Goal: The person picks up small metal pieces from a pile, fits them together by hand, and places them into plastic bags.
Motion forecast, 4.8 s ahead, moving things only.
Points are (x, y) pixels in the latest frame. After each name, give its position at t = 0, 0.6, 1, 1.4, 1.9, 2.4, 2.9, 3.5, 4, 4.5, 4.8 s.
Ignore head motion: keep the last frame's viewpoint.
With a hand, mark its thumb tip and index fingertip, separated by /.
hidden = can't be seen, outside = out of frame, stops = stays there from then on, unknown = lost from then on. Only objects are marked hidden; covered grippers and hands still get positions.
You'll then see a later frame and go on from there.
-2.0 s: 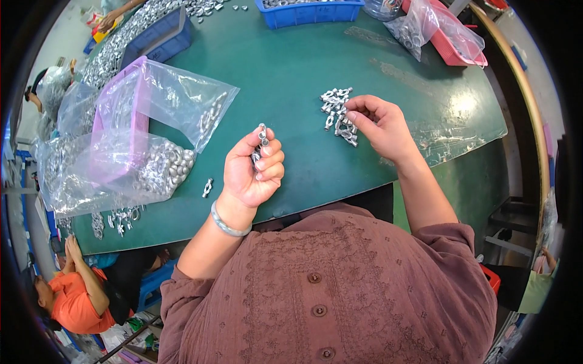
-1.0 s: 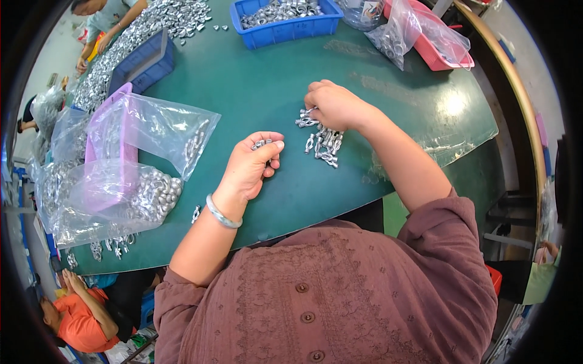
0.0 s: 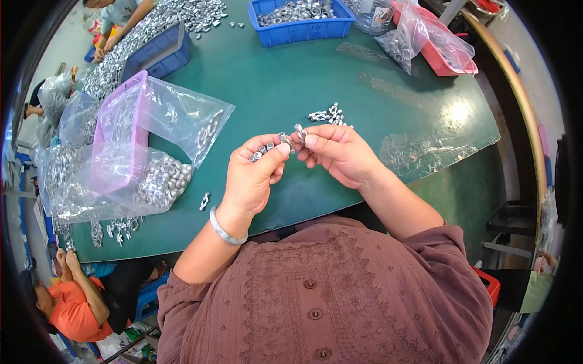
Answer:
clear plastic bag with a few metal pieces: (189, 118) (189, 118) (189, 118) (189, 118) (189, 118) (189, 118) (190, 122) (197, 142) (187, 125) stops
bunch of silver metal pieces: (262, 152) (263, 164) (269, 176) (271, 177) (270, 170) (210, 162) (121, 89) hidden hidden hidden hidden
small silver metal piece: (301, 133) (291, 150) (291, 156) (288, 159) (279, 159) hidden hidden hidden hidden hidden hidden
left hand: (283, 147)/(284, 140) (286, 156)/(287, 155) (278, 147)/(284, 160) (279, 149)/(285, 164) (272, 145)/(280, 166) (206, 140)/(213, 149) (112, 70)/(117, 75) (180, 120)/(185, 113) (160, 114)/(161, 106) (292, 121)/(294, 102) (309, 121)/(307, 112)
right hand: (309, 138)/(295, 137) (302, 158)/(290, 149) (299, 153)/(289, 152) (296, 153)/(289, 149) (288, 151)/(286, 154) (228, 114)/(224, 107) (165, 95)/(156, 96) (184, 116)/(179, 114) (299, 81)/(282, 68) (342, 121)/(333, 111) (345, 121)/(342, 115)

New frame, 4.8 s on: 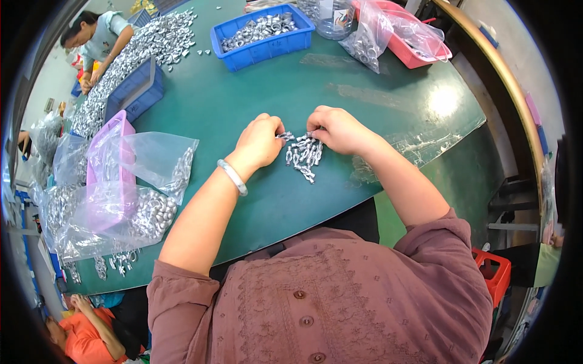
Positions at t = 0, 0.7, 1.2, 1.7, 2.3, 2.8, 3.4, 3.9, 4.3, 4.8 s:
small silver metal piece: (285, 136) (261, 163) (257, 179) (233, 166) (237, 187) (231, 192) hidden hidden hidden hidden
small silver metal piece: (310, 136) (283, 159) (266, 174) (244, 172) (246, 181) (240, 185) hidden hidden hidden hidden
small silver metal piece: hidden hidden hidden hidden hidden hidden (280, 156) (259, 144) (262, 166) (262, 187)
left hand: (280, 140)/(277, 131) (256, 162)/(267, 155) (268, 182)/(268, 172) (232, 163)/(240, 163) (249, 184)/(245, 176) (240, 187)/(235, 179) (135, 167)/(135, 162) (233, 176)/(224, 159) (266, 179)/(260, 171) (258, 191)/(254, 185)
right hand: (315, 134)/(312, 129) (287, 160)/(280, 156) (276, 176)/(269, 159) (289, 158)/(282, 141) (291, 163)/(291, 153) (294, 164)/(293, 156) (286, 158)/(291, 150) (270, 142)/(272, 145) (272, 161)/(270, 161) (271, 180)/(268, 182)

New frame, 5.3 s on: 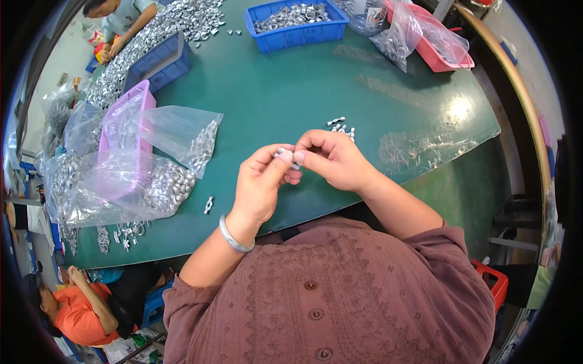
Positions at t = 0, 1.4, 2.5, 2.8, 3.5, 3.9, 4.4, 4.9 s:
bunch of silver metal pieces: hidden (283, 173) (278, 180) (266, 167) (283, 164) (273, 165) (275, 177) (284, 180)
small silver metal piece: hidden hidden (315, 186) (315, 186) (315, 186) (313, 186) (311, 169) (291, 166)
left hand: (286, 154)/(293, 149) (304, 168)/(302, 161) (303, 166)/(302, 154) (290, 153)/(292, 150) (282, 146)/(290, 150) (271, 150)/(282, 153) (296, 172)/(296, 167) (283, 157)/(291, 165)
right hand: (299, 155)/(296, 158) (327, 155)/(324, 149) (314, 158)/(311, 149) (311, 165)/(304, 147) (309, 165)/(304, 155) (325, 181)/(321, 171) (322, 176)/(325, 169) (342, 152)/(345, 144)

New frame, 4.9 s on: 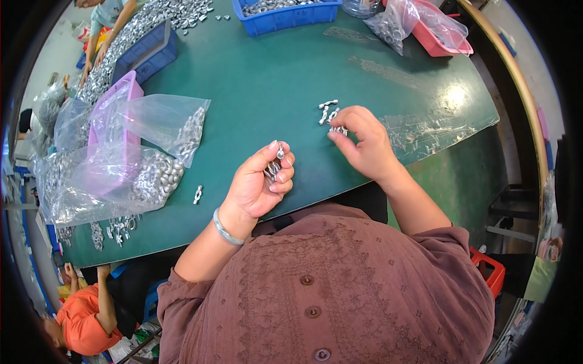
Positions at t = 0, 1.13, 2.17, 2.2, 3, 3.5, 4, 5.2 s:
bunch of silver metal pieces: (274, 166) (302, 114) (295, 138) (295, 138) (291, 132) (293, 135) (299, 122) (308, 125)
small silver metal piece: (328, 104) (328, 97) (319, 125) (319, 125) hidden hidden hidden hidden
left hand: (272, 142)/(282, 150) (316, 119)/(310, 118) (316, 132)/(316, 123) (317, 133)/(317, 124) (294, 115)/(299, 123) (292, 120)/(293, 130) (321, 128)/(317, 125) (336, 124)/(333, 114)
right hand: (335, 135)/(339, 127) (336, 102)/(335, 100) (330, 130)/(330, 125) (330, 130)/(330, 125) (347, 118)/(340, 113) (345, 115)/(337, 108) (334, 114)/(331, 113) (342, 121)/(341, 118)

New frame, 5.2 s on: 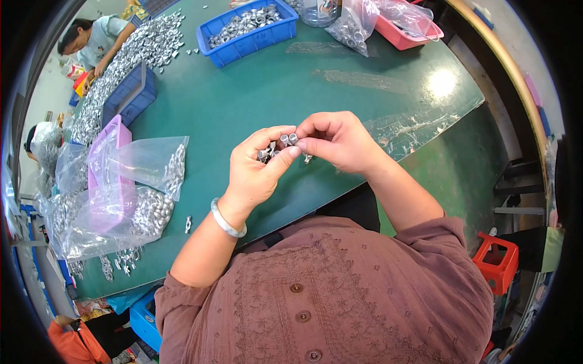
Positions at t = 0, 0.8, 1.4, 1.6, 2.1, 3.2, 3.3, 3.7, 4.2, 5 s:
bunch of silver metal pieces: (269, 152) (266, 157) (294, 141) (300, 141) (280, 133) (272, 149) (269, 153) (267, 155) (273, 146) (285, 158)
small silver metal piece: hidden (313, 136) (319, 144) (317, 144) (309, 133) (287, 141) (276, 136) (269, 135) hidden hidden
left hand: (295, 146)/(291, 137) (266, 137)/(274, 139) (310, 148)/(299, 143) (309, 153)/(299, 145) (299, 139)/(298, 133) (281, 141)/(282, 141) (270, 134)/(273, 141) (266, 135)/(271, 139) (294, 146)/(288, 144) (307, 156)/(303, 153)
right hand: (300, 142)/(299, 139) (328, 129)/(323, 122) (327, 142)/(323, 139) (329, 142)/(326, 139) (323, 135)/(317, 134) (303, 151)/(297, 147) (305, 146)/(299, 142) (330, 137)/(323, 130) (328, 145)/(325, 142) (326, 150)/(326, 146)

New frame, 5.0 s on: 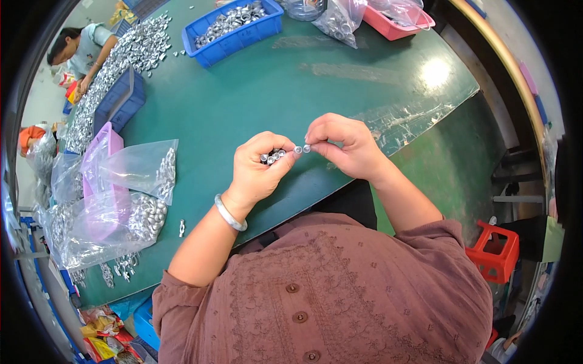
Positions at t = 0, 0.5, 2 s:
bunch of silver metal pieces: (272, 157) (261, 166) (158, 238)
small silver metal piece: (307, 148) (288, 155) hidden
small silver metal piece: (298, 150) (281, 158) hidden
left hand: (295, 153)/(291, 151) (286, 161)/(282, 156) (152, 225)/(158, 208)
right hand: (315, 146)/(314, 142) (296, 157)/(294, 152) (164, 148)/(171, 141)

